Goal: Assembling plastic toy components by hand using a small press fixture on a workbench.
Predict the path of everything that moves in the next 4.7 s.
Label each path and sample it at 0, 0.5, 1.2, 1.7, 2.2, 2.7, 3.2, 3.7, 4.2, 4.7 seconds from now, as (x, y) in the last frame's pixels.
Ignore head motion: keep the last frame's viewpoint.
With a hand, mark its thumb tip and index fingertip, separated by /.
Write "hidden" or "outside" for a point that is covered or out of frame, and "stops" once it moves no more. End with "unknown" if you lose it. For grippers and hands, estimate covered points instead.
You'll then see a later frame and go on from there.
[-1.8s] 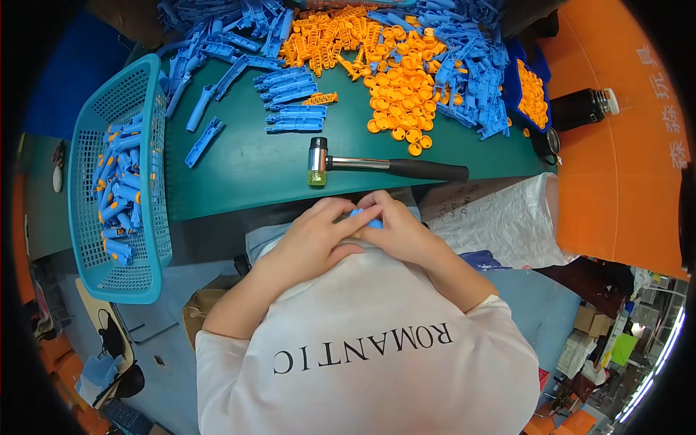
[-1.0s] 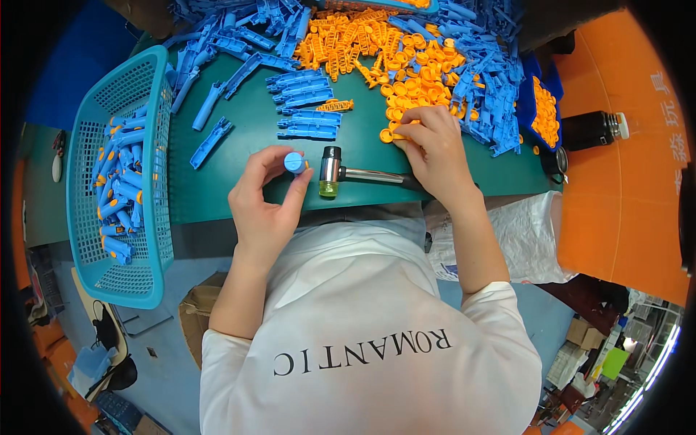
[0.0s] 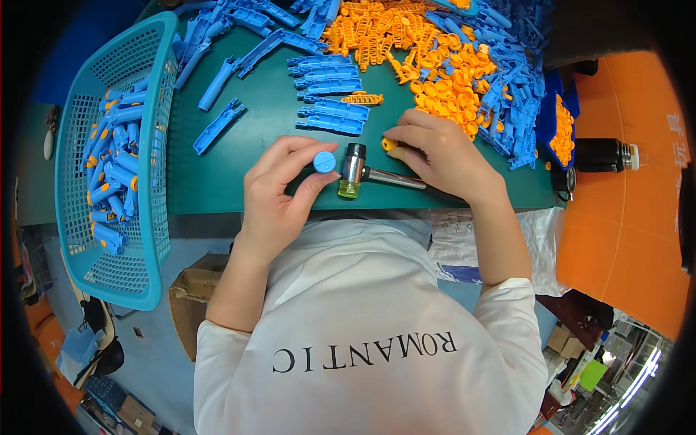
small mallet with black grip: (413, 183) (413, 183) (409, 179) (376, 161) (433, 188) (388, 176) (416, 153) stops
assembled blue toy handle: (324, 164) (325, 166) (324, 163) (324, 161) (140, 163) hidden hidden hidden hidden hidden
round orange cap: (388, 144) (332, 161) (330, 150) (328, 153) (131, 135) hidden hidden hidden hidden hidden
blue handle half shell: (331, 127) (331, 127) (331, 127) (331, 127) (331, 127) (311, 129) (324, 137) (324, 137) (324, 137) (314, 165)
orange ladder-shaped insert: (362, 99) (362, 99) (362, 99) (362, 99) (362, 99) (362, 99) (364, 109) (341, 196) (352, 197) (344, 172)
left hand: (329, 173)/(332, 145) (325, 172)/(330, 143) (323, 164)/(332, 150) (332, 169)/(298, 129) (169, 144)/(140, 129) (288, 133)/(290, 128) (310, 150)/(312, 117) (334, 197)/(337, 180) (335, 193)/(345, 171) (290, 176)/(284, 160)
right hand: (399, 151)/(389, 136) (343, 168)/(332, 152) (407, 185)/(407, 173) (439, 202)/(375, 162) (441, 198)/(427, 173) (384, 175)/(379, 158) (385, 123)/(384, 112) (357, 209)/(346, 175) (372, 216)/(368, 194) (359, 185)/(354, 171)

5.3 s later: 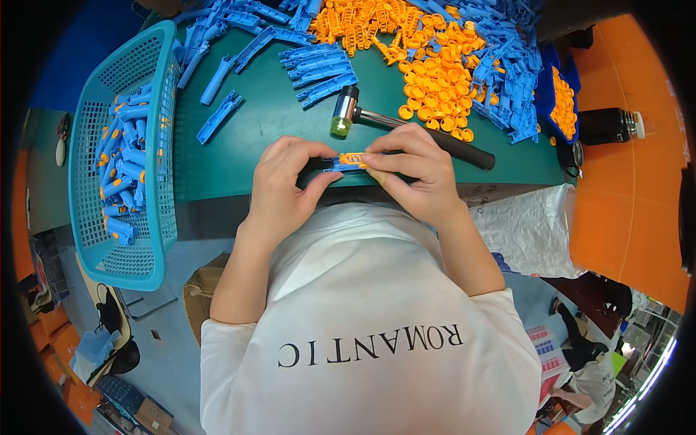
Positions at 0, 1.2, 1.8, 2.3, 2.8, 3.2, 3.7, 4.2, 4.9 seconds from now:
blue handle half shell: (346, 166) (353, 162) (374, 161) (372, 162) (394, 171) (379, 178) (364, 169) (362, 171) (332, 152)
orange ladder-shaped insert: (352, 159) (354, 164) (360, 161) (358, 162) (360, 164) (361, 166) (363, 169) (363, 170) (325, 152)
blue handle cover shell: hidden hidden hidden (510, 129) (397, 150) (378, 165) (365, 159) (362, 161) (330, 141)
left hand: (335, 177)/(329, 157) (334, 173)/(343, 165) (345, 172)/(353, 155) (349, 174)/(352, 151) (376, 179)/(387, 147) (346, 183)/(361, 158) (343, 177)/(341, 139) (344, 176)/(342, 138) (307, 162)/(311, 150)
right hand: (371, 171)/(365, 160) (372, 192)/(363, 163) (511, 122)/(514, 113) (500, 122)/(502, 118) (414, 173)/(415, 150) (399, 179)/(397, 164) (392, 171)/(389, 152) (389, 171)/(384, 157) (419, 139)/(424, 120)

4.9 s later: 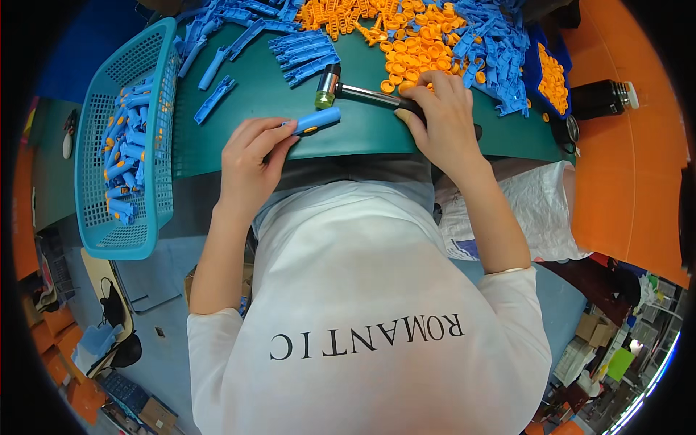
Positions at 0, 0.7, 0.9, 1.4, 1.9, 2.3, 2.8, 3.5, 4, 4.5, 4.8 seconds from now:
small mallet with black grip: (396, 101) (402, 119) (398, 115) (409, 107) (376, 131) stops
blue handle half shell: (314, 125) (319, 117) (318, 115) (311, 115) (367, 151) (371, 176) (276, 134) (280, 122) (292, 122) stops
orange ladder-shaped insert: (311, 129) (317, 121) (316, 120) (314, 117) (306, 120) (300, 123) (290, 127) hidden hidden hidden hidden
blue handle cover shell: (315, 119) (318, 110) (317, 108) (310, 108) (367, 143) (374, 171) (272, 130) (280, 118) (291, 117) (291, 121) (290, 124)
round orange cap: hidden hidden hidden hidden hidden hidden hidden (373, 103) (374, 98) (290, 113) (296, 119)
left hand: (294, 140)/(297, 127) (300, 130)/(302, 117) (298, 130)/(298, 115) (288, 135)/(277, 120) (323, 163)/(325, 156) (344, 171)/(349, 158) (309, 134)/(297, 116) (295, 124)/(290, 104) (295, 128)/(295, 105) stops
right hand: (403, 114)/(405, 95) (414, 136)/(395, 103) (405, 136)/(385, 102) (410, 130)/(399, 102) (386, 165)/(378, 123) (358, 181)/(362, 153) (410, 109)/(414, 85) (382, 112)/(376, 105) (376, 108)/(375, 93) (304, 121)/(288, 105) (304, 121)/(287, 108)

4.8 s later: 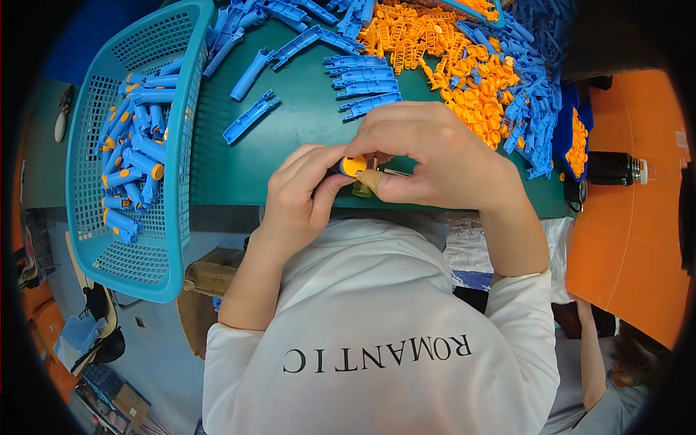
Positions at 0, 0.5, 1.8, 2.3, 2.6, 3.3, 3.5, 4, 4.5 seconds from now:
small mallet with black grip: (405, 174) (405, 174) (478, 166) (528, 192) (531, 184) stops
round orange cap: (355, 165) (353, 167) (324, 146) hidden hidden hidden hidden hidden hidden
blue handle half shell: (370, 105) (370, 105) (370, 105) (370, 105) (393, 161) (418, 185) (418, 185) (418, 185) (393, 181)
orange ladder-shaped insert: hidden hidden hidden hidden hidden (413, 68) (409, 156) (392, 214) (385, 171)
left hand: (343, 174)/(349, 150) (338, 176)/(356, 168) (316, 162)/(312, 144) (342, 117)/(344, 99) (360, 165)/(360, 148) (375, 170)/(374, 139) (382, 175)/(385, 142) (367, 219)/(382, 215) (372, 182)/(376, 153)
right hand: (369, 174)/(354, 157) (369, 175)/(348, 164) (481, 192)/(477, 154) (521, 197)/(525, 187) (522, 179)/(532, 163) (409, 80)/(419, 75) (405, 168)/(407, 151) (401, 230)/(402, 212) (403, 184)/(398, 174)

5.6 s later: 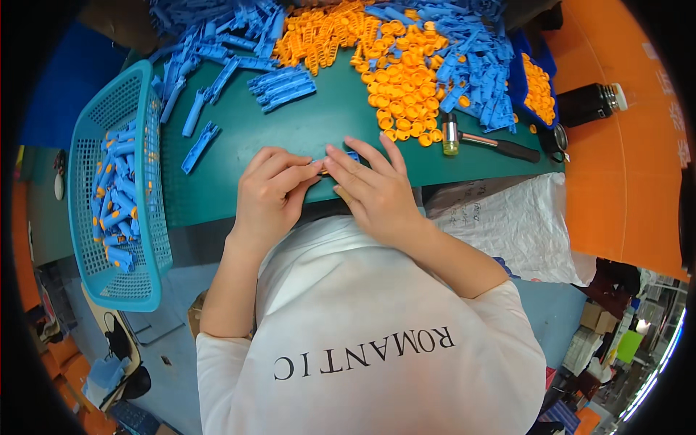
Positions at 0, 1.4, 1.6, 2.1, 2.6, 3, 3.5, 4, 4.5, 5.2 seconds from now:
blue handle half shell: (335, 162) (334, 169) (329, 169) (330, 166) (332, 167) (335, 166) (319, 169) (316, 169) (313, 169) (319, 235)
blue handle cover shell: hidden (334, 155) (329, 157) (333, 159) (334, 157) (333, 154) (319, 158) (316, 159) (314, 158) (326, 220)
left hand: (312, 176)/(316, 165) (324, 162)/(324, 143) (325, 172)/(317, 139) (315, 176)/(312, 133) (318, 178)/(325, 149) (313, 170)/(319, 155) (303, 169)/(310, 150) (303, 169)/(303, 147) (304, 169)/(304, 147) (310, 232)/(313, 223)
right hand: (342, 188)/(329, 160) (364, 168)/(359, 148) (363, 163)/(358, 148) (365, 163)/(357, 152) (364, 161)/(358, 156) (358, 158)/(355, 151) (329, 170)/(326, 153) (319, 171)/(312, 154) (322, 171)/(317, 153) (338, 226)/(334, 217)

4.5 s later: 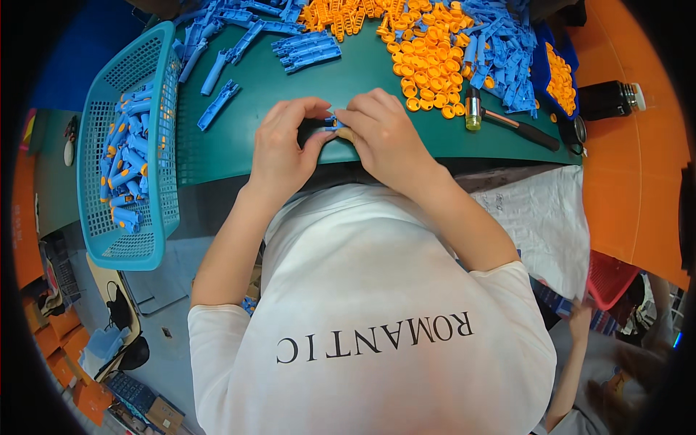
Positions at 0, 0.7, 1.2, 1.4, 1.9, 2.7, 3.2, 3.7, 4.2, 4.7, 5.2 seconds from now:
blue handle half shell: (334, 126) (345, 190) (365, 244) (370, 251) (370, 213) (358, 176) (376, 161) (311, 110) (332, 116) (337, 112) (340, 114)
blue handle cover shell: (335, 121) (344, 180) (367, 236) (371, 243) (308, 203) (358, 168) (380, 157) (313, 106) (333, 110) (337, 107) (341, 108)
round orange cap: hidden hidden hidden hidden hidden hidden hidden hidden hidden (389, 109) (372, 115)
left hand: (323, 131)/(325, 109) (327, 191)/(331, 181) (332, 251)/(340, 247) (337, 257)/(344, 255) (346, 211)/(342, 200) (360, 192)/(355, 173) (354, 169)/(375, 149) (324, 120)/(325, 97) (336, 123)/(343, 105) (342, 120)/(344, 101) (345, 123)/(344, 105)
right hand: (342, 134)/(338, 116) (356, 189)/(353, 176) (365, 264)/(349, 229) (365, 269)/(354, 238) (359, 190)/(343, 215) (366, 182)/(363, 164) (367, 171)/(386, 152) (434, 118)/(439, 103) (406, 115)/(410, 108) (394, 119)/(394, 112) (382, 131)/(376, 117)

